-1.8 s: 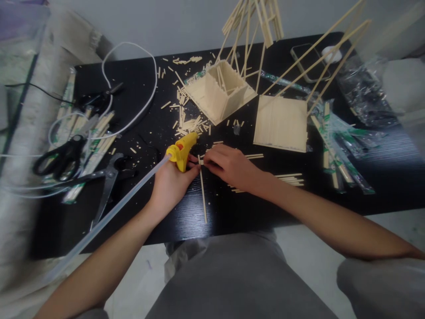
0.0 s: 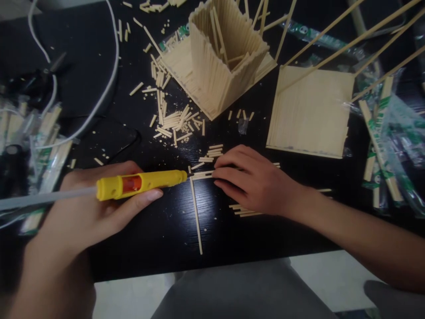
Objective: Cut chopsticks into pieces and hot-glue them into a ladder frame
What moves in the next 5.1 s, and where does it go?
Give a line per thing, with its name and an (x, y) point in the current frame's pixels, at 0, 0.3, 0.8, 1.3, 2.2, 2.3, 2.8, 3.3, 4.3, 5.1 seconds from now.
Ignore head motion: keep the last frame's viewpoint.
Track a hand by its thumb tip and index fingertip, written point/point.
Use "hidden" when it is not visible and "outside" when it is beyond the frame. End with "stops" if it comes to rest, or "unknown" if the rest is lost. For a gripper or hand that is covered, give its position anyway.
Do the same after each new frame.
yellow hot glue gun: (141, 183) (143, 184) (146, 183) (148, 183) (153, 182) (148, 182) (144, 184) (146, 184) (156, 185) (150, 185)
left hand: (155, 188)/(139, 193) (161, 190)/(140, 194) (162, 190)/(144, 191) (163, 192)/(143, 192) (163, 188)/(146, 192) (161, 189)/(144, 191) (157, 191)/(136, 194) (160, 191)/(139, 195) (172, 194)/(148, 197) (165, 195)/(150, 193)

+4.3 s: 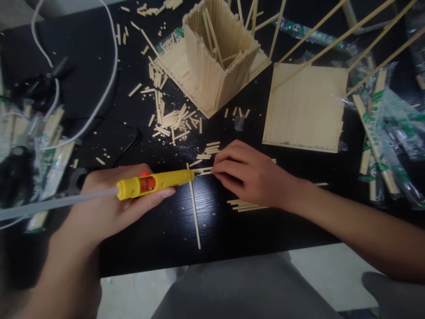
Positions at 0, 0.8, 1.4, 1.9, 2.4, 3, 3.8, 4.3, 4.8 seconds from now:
yellow hot glue gun: (155, 182) (149, 181) (145, 181) (156, 178) (139, 176) (145, 179) (141, 177) (144, 177) (149, 178)
left hand: (171, 190)/(148, 193) (164, 191)/(149, 190) (159, 190)/(144, 189) (166, 185)/(151, 190) (154, 186)/(144, 182) (156, 186)/(148, 188) (154, 183)/(144, 188) (158, 186)/(148, 184) (163, 187)/(148, 186)

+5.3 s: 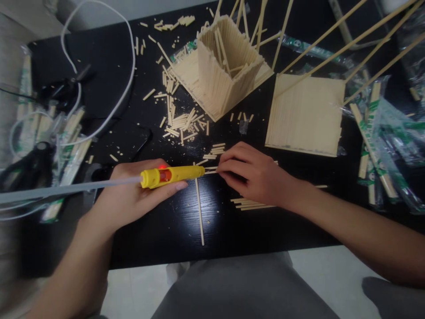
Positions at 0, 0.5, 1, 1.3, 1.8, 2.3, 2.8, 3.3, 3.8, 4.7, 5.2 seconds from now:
yellow hot glue gun: (171, 175) (136, 163) (165, 158) (180, 162) stops
left hand: (182, 183)/(165, 185) (154, 169)/(147, 168) (180, 172)/(166, 169) (190, 179)/(178, 171) (192, 179)/(184, 169) (193, 179)/(184, 169) (192, 178)/(185, 168) stops
right hand: (223, 172)/(217, 176) (223, 172)/(217, 176) (215, 177)/(210, 175) (206, 176)/(198, 174) (207, 174)/(199, 171) (208, 173)/(201, 172) (207, 173)/(203, 174) (207, 172)/(203, 173) (205, 174)/(199, 174) (212, 173)/(211, 175) (212, 174)/(208, 178)

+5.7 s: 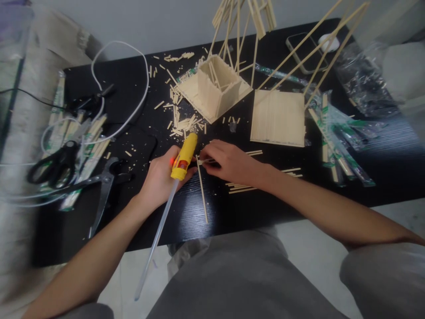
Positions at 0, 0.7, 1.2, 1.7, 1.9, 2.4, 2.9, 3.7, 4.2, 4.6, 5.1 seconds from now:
yellow hot glue gun: (185, 156) (184, 157) (185, 157) (171, 152) (164, 152) (157, 149) (167, 154) (138, 138) (145, 138) (155, 142) (164, 146)
left hand: (195, 169)/(188, 160) (195, 169)/(188, 160) (195, 169)/(188, 160) (188, 158)/(180, 158) (186, 156)/(179, 160) (180, 154)/(185, 158) (189, 160)/(193, 161) (147, 131)/(165, 145) (178, 157)/(169, 142) (178, 169)/(177, 146) (185, 173)/(187, 149)
right hand: (204, 163)/(202, 164) (203, 163)/(202, 164) (203, 163)/(202, 164) (216, 141)/(223, 143) (215, 140)/(222, 142) (196, 159)/(194, 159) (198, 158)/(194, 162) (196, 234)/(236, 225) (193, 185)/(210, 193) (190, 174)/(193, 164) (195, 164)/(199, 168)

